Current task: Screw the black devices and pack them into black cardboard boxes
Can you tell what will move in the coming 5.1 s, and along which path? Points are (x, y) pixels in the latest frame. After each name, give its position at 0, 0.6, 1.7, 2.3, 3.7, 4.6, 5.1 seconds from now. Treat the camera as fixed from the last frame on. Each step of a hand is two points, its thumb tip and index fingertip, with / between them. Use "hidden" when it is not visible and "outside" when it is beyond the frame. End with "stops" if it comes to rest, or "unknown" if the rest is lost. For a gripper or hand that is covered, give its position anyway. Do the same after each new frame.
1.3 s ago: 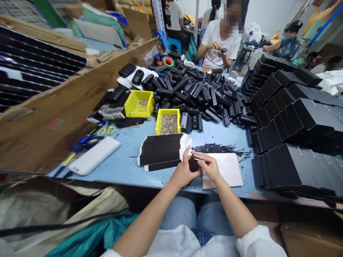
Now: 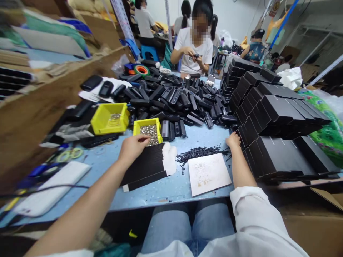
black cardboard box: hidden (145, 181) (145, 181) (155, 177) (182, 191) (179, 173) (174, 175)
black device: hidden (202, 163) (201, 172) (215, 162) (214, 163) (197, 167) (176, 175)
left hand: (151, 140)/(149, 139) (186, 175)/(188, 173) (187, 184)/(189, 186) (154, 179)/(152, 165) (193, 193)/(178, 172) (177, 177)/(176, 170) (183, 180)/(172, 164)
right hand: (227, 136)/(233, 131) (214, 153)/(210, 150) (210, 156)/(210, 153) (216, 154)/(218, 152) (184, 184)/(176, 178) (188, 182)/(194, 160) (219, 147)/(219, 147)

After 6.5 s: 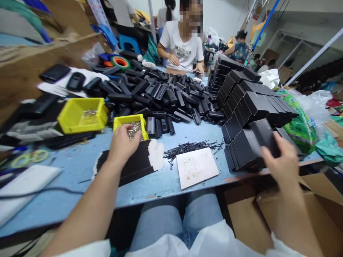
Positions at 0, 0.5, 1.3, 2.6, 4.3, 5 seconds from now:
black cardboard box: hidden (129, 178) (129, 178) (160, 182) (150, 178) (155, 170)
black device: hidden hidden (187, 159) (197, 162) (150, 177) hidden
right hand: (259, 152)/(269, 136) (170, 130)/(178, 123) (191, 150)/(189, 149) (173, 179)/(174, 177) unknown

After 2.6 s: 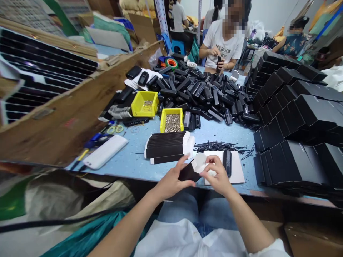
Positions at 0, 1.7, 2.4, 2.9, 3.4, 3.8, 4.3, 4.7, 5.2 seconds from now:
black cardboard box: (192, 171) (183, 164) (188, 159) (194, 160) (195, 161) (204, 168) hidden hidden hidden
black device: (227, 163) (183, 163) hidden hidden hidden hidden hidden hidden hidden
thin black tie: hidden hidden (198, 148) (211, 140) hidden hidden hidden hidden hidden
left hand: (194, 183)/(191, 160) (189, 168)/(180, 155) (193, 163)/(184, 148) (198, 167)/(191, 147) (202, 166)/(192, 147) (199, 158)/(192, 142) unknown

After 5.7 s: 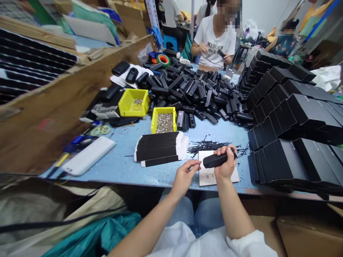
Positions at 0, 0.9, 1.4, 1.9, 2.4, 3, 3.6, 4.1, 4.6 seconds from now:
black cardboard box: (160, 161) (160, 161) (160, 161) (160, 161) (175, 186) (189, 181) (180, 176) (167, 177) (136, 187)
black device: (218, 159) (215, 162) (215, 165) (222, 165) (221, 163) (221, 163) (223, 164) (181, 171) (129, 188)
thin black tie: (129, 156) (129, 156) (129, 156) (129, 156) (129, 156) (129, 156) (129, 156) (129, 156) (113, 159)
left hand: (199, 165)/(200, 164) (200, 171)/(199, 169) (200, 173)/(201, 175) (161, 162)/(161, 153) (183, 176)/(187, 171) (196, 190)/(188, 161) (173, 162)/(175, 155) (177, 181)/(166, 166) (150, 191)/(130, 176)
right hand: (228, 149)/(226, 147) (225, 152)/(223, 149) (225, 153)/(223, 150) (225, 153)/(229, 149) (194, 173)/(193, 160) (195, 177)/(189, 165) (223, 169)/(219, 162) (181, 169)/(176, 155) (119, 158)/(125, 153)

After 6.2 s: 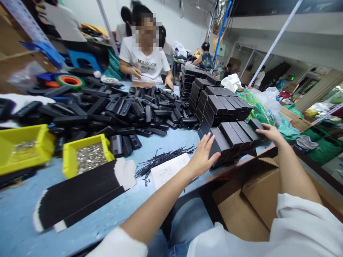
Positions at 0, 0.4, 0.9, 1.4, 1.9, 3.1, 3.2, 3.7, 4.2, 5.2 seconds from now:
black cardboard box: (259, 129) (253, 130) (252, 131) hidden hidden hidden hidden hidden hidden hidden
black cardboard box: hidden hidden hidden (92, 201) (93, 204) (123, 204) (124, 203) (105, 197) (92, 210) (92, 210)
black device: hidden hidden hidden hidden hidden hidden hidden (153, 133) (178, 152) (166, 170)
left hand: (217, 156)/(213, 139) (237, 153)/(229, 135) (234, 151)/(228, 135) (205, 157)/(200, 141) (97, 207)/(90, 192) (138, 207)/(124, 186) (140, 206)/(120, 183) (120, 193)/(119, 180) unknown

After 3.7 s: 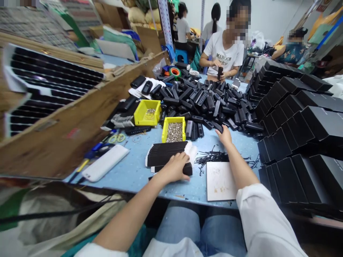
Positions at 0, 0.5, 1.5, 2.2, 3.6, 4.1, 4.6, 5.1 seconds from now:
black cardboard box: (180, 170) (171, 174) (171, 174) (190, 176) (197, 179) (197, 176) outside outside
black device: (218, 128) (239, 159) (230, 178) (210, 181) hidden hidden hidden hidden
right hand: (217, 133)/(221, 130) (235, 159)/(232, 156) (234, 174)/(229, 173) (212, 191)/(207, 170) (210, 170)/(210, 159) (199, 189)/(201, 167) outside (223, 133)/(222, 125)

